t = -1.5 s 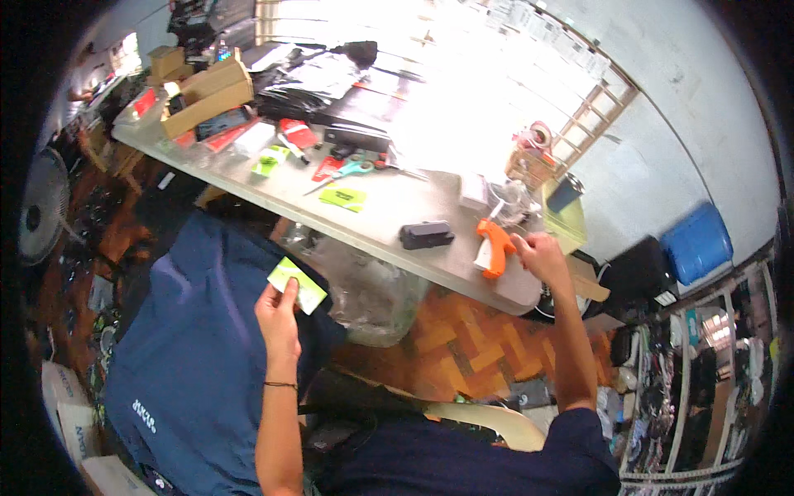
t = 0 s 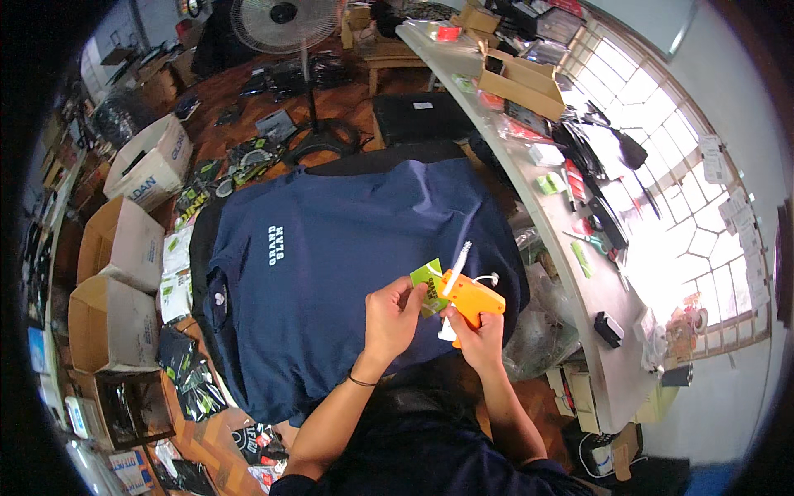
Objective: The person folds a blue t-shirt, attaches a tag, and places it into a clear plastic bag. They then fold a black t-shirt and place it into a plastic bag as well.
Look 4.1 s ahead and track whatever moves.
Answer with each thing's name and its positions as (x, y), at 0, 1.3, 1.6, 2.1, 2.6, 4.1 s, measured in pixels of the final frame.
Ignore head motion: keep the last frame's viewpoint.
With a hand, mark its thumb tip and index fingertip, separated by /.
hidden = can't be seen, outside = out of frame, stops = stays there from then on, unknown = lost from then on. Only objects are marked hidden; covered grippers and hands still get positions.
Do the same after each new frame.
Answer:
green paper hang tag: (429, 286) (297, 279) (241, 261) (238, 270) (242, 271) (258, 261)
orange tagging gun: (470, 299) (328, 288) (271, 265) (262, 285) (264, 288) (272, 288)
left hand: (422, 283)/(421, 292) (210, 267)/(213, 270) (214, 272)/(219, 279) (214, 275)/(213, 291) (213, 275)/(208, 293) (223, 295)/(219, 277)
right hand: (447, 308)/(451, 291) (305, 302)/(296, 290) (259, 280)/(249, 267) (258, 286)/(241, 269) (261, 291)/(242, 273) (267, 289)/(253, 271)

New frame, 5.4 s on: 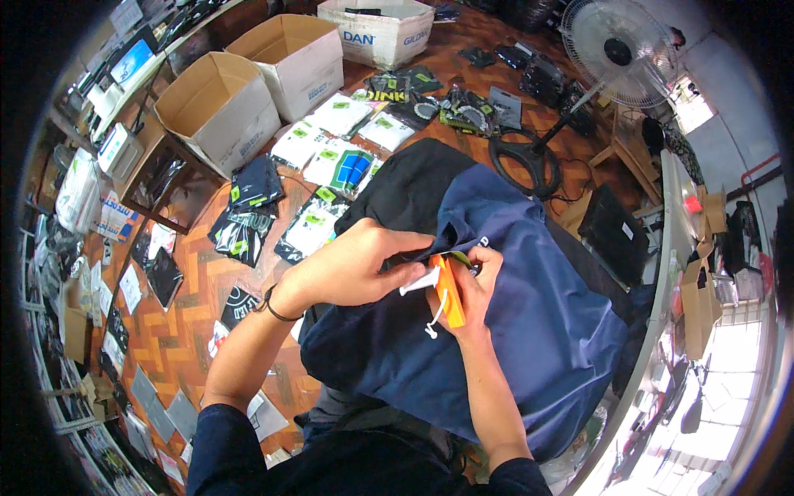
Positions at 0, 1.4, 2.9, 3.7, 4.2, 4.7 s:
green paper hang tag: (460, 258) hidden (408, 242) stops
orange tagging gun: (448, 291) (482, 293) outside outside outside hidden
left hand: (412, 266)/(429, 249) (441, 263)/(459, 250) (366, 176)/(371, 170) (308, 155)/(310, 149) (218, 262)/(216, 255) (196, 305)/(196, 299)
right hand: (428, 281)/(444, 260) (486, 274)/(462, 275) outside (646, 455)/(657, 448) (662, 348)/(676, 337) (668, 352)/(679, 342)

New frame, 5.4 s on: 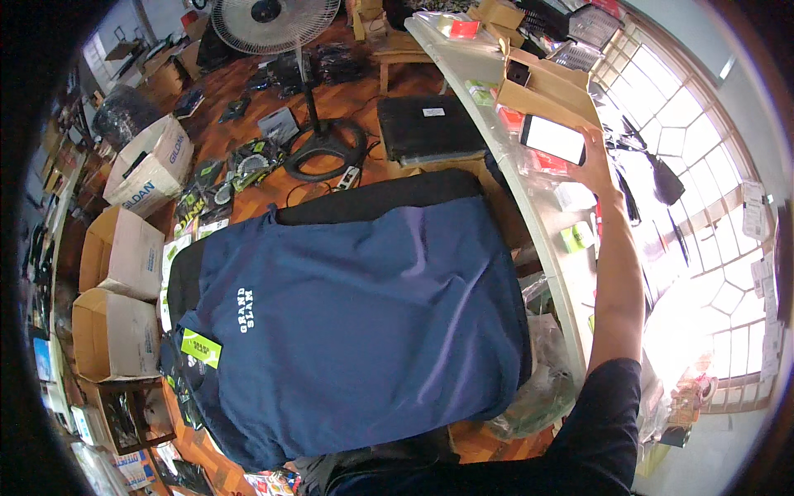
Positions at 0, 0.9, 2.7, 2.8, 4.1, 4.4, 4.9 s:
navy blue printed t-shirt: (357, 325) (357, 325) (357, 325) (357, 325) (340, 328) (308, 350) (284, 287)
green paper hang tag: (201, 348) (201, 348) (201, 348) (201, 348) (203, 357) (151, 382) (90, 250)
left hand: (243, 431)/(246, 429) (245, 430)/(248, 429) (159, 451)/(156, 443) (147, 439)/(144, 429) (178, 302)/(181, 289) (105, 318)/(110, 305) (78, 237)/(87, 226)
right hand: (571, 161)/(579, 124) (565, 157)/(587, 116) (536, 158)/(538, 136) (523, 176)/(522, 156) (513, 246)/(521, 220) (614, 212)/(601, 198) (529, 91)/(517, 84)

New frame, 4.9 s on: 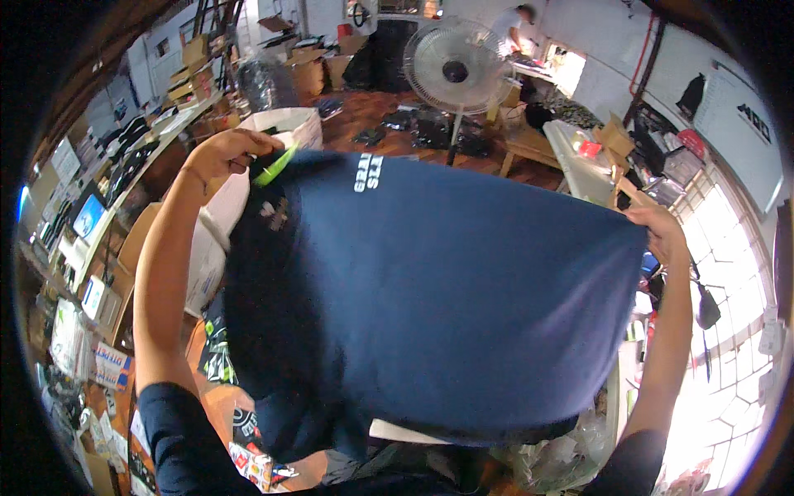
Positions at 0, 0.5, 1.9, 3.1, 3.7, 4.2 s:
navy blue printed t-shirt: (434, 291) (451, 164) (433, 320) (440, 325) (404, 319) (412, 313)
left hand: (263, 147)/(273, 147) (256, 128)/(265, 117) (291, 316)/(278, 322) (258, 354)/(262, 346) (252, 353)/(252, 349) (338, 355)/(351, 348)
right hand: (631, 217)/(624, 210) (644, 208)/(642, 200) (565, 343)/(568, 341) (574, 369)/(579, 367) (525, 348)/(532, 335) (374, 299)/(383, 282)

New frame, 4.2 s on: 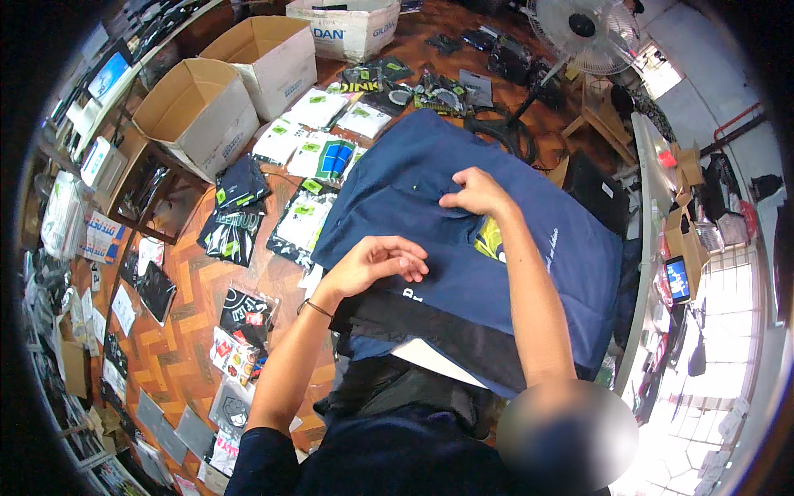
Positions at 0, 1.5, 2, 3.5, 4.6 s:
navy blue printed t-shirt: (478, 236) (492, 249) (495, 246) (469, 257) (478, 262)
left hand: (408, 262)/(421, 257) (361, 230)/(371, 191) (383, 141)/(373, 126) (367, 215)/(370, 192) (340, 156)/(348, 147)
right hand: (446, 207)/(458, 192) (433, 285)/(454, 246) (605, 241)/(614, 229) (590, 289)/(595, 281) (375, 324)/(380, 306)

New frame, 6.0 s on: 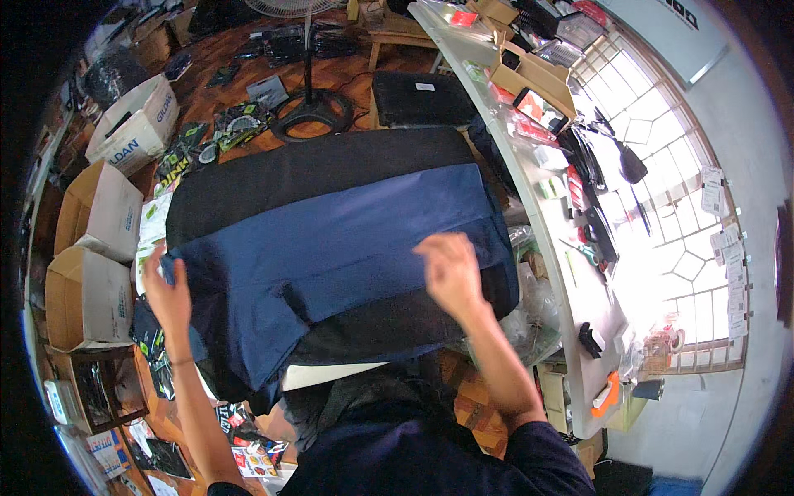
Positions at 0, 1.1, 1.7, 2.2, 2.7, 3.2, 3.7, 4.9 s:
navy blue printed t-shirt: (341, 254) (337, 257) (315, 265) (270, 276) (297, 261) (300, 262) (340, 255) (357, 255)
left hand: (173, 260)/(161, 246) (322, 245)/(316, 214) (192, 281)/(173, 261) (262, 385)/(257, 369) (185, 268)/(189, 258) (215, 300)/(200, 253) (233, 269)/(215, 227) (513, 245)/(501, 234)
right hand: (431, 258)/(421, 251) (346, 240)/(344, 206) (465, 194)/(477, 168) (312, 317)/(281, 307) (260, 241)/(269, 219) (263, 266)/(258, 233) (305, 256)/(309, 220) (512, 251)/(490, 237)

